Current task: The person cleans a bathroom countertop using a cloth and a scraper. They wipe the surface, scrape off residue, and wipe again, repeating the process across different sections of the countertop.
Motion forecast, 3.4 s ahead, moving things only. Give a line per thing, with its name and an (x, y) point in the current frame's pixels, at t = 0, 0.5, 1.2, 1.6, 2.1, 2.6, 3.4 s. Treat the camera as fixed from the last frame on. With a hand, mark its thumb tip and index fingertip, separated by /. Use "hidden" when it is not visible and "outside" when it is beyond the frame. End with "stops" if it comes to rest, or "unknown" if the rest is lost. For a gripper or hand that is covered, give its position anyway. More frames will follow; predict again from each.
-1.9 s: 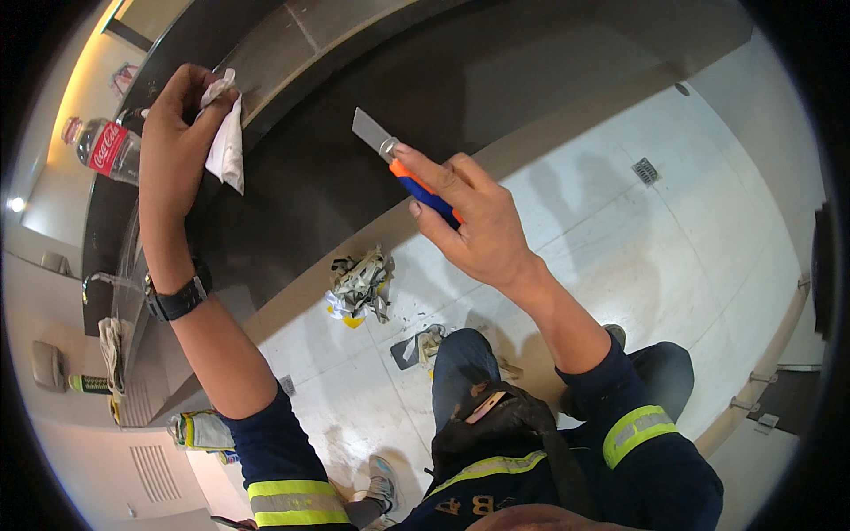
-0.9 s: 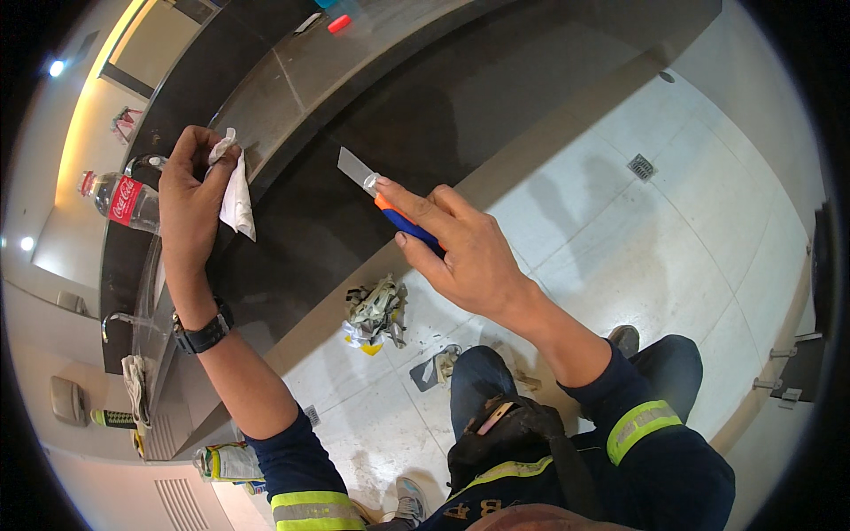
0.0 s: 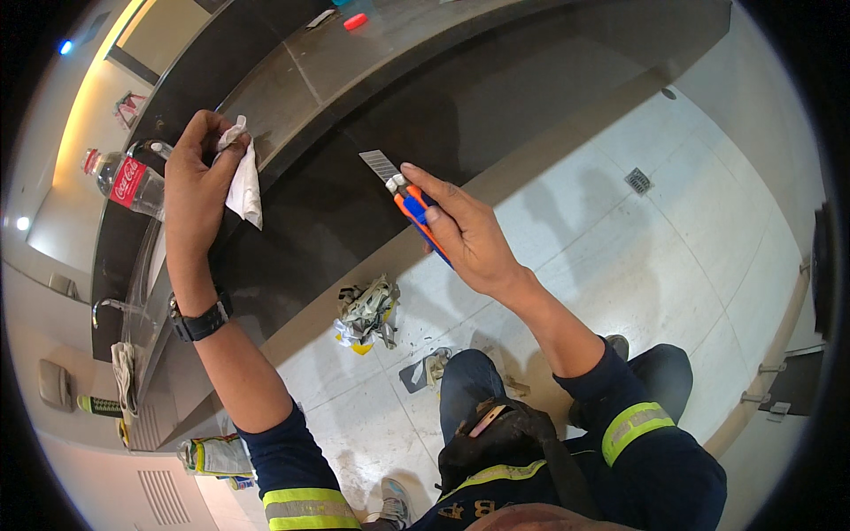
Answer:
crumpled white tissue: (244, 178) (252, 177) (259, 175) (263, 163) (244, 177) stops
orange and blue utility knife: (409, 203) outside (334, 55) stops
flat metal scraper: hidden hidden outside outside (426, 140) (412, 139) (416, 200)
left hand: (242, 135)/(229, 137) (243, 139)/(230, 137) (247, 135)/(234, 132) (253, 124)/(242, 120) (237, 136)/(227, 135) stops
right hand: (430, 211)/(403, 173) (356, 9)/outside outside outside (442, 149)/(457, 128) (421, 147)/(427, 130) (428, 205)/(453, 199)

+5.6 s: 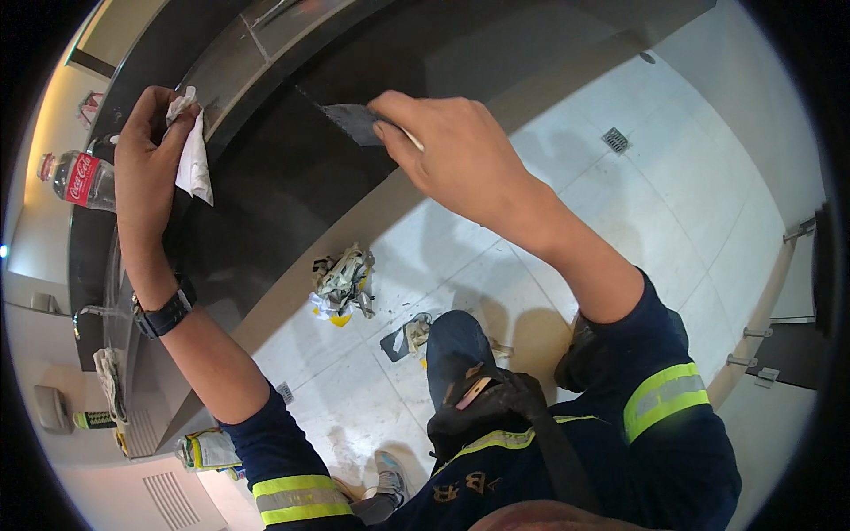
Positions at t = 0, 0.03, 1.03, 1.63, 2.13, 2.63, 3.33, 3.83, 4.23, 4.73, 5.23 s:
crumpled white tissue: (193, 153) (194, 151) (197, 148) (196, 146) (205, 144) (204, 145) (204, 142) (201, 147) (188, 149) (180, 149) (168, 154)
flat metal scraper: (364, 125) (369, 127) (365, 118) (370, 95) (377, 90) (335, 102) (359, 106) (426, 138) (398, 154) (394, 160) (444, 150)
left hand: (191, 104)/(179, 109) (192, 103)/(181, 108) (195, 99)/(184, 106) (193, 99)/(181, 102) (196, 101)/(186, 101) (194, 105)/(186, 101) (193, 103)/(186, 96) (193, 104)/(185, 95) (188, 102)/(178, 94) (180, 105)/(174, 94) (166, 113)/(161, 93)
right hand: (382, 133)/(382, 117) (389, 131)/(391, 118) (376, 126)/(374, 111) (382, 105)/(383, 89) (373, 103)/(376, 93) (355, 102)/(365, 98) (365, 109)/(370, 96) (434, 149)/(432, 137) (421, 161)/(420, 148) (416, 168)/(421, 161) (452, 154)/(453, 152)

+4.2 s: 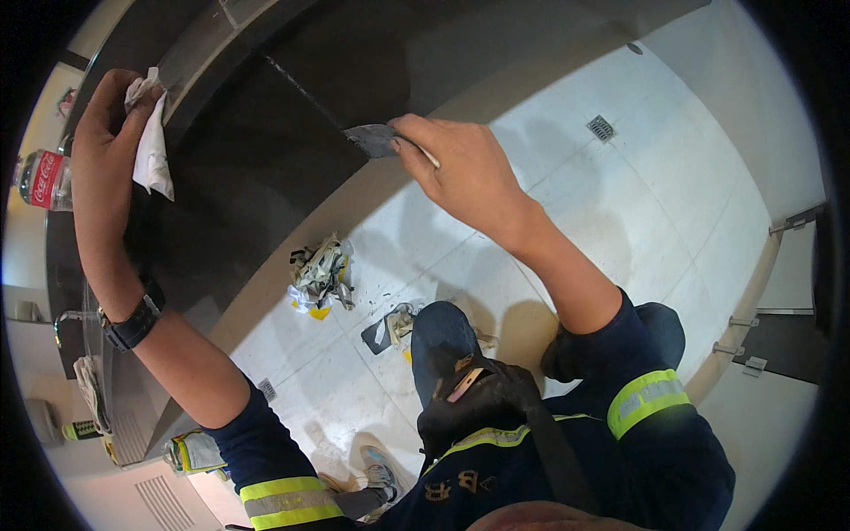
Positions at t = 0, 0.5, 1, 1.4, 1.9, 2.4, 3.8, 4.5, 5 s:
crumpled white tissue: (151, 142) (144, 143) (133, 148) (130, 146) (141, 141) (143, 141) (151, 142) (176, 185) (359, 174)
flat metal scraper: (380, 141) (375, 148) (430, 136) (423, 165) (387, 147) (391, 153) (371, 145) (447, 28) (676, 28)
left hand: (152, 90)/(143, 82) (144, 94)/(139, 83) (130, 104)/(127, 83) (128, 104)/(130, 83) (140, 93)/(135, 75) (144, 93)/(139, 80) (151, 86)/(144, 84) (143, 157)/(116, 146) (332, 174)/(346, 141)
right hand: (404, 149)/(404, 134) (399, 156)/(405, 148) (439, 140)/(439, 138) (434, 174)/(427, 167) (404, 147)/(419, 145) (415, 161)/(423, 160) (390, 146)/(396, 142) (475, 33)/(476, 37) outside/(676, 4)

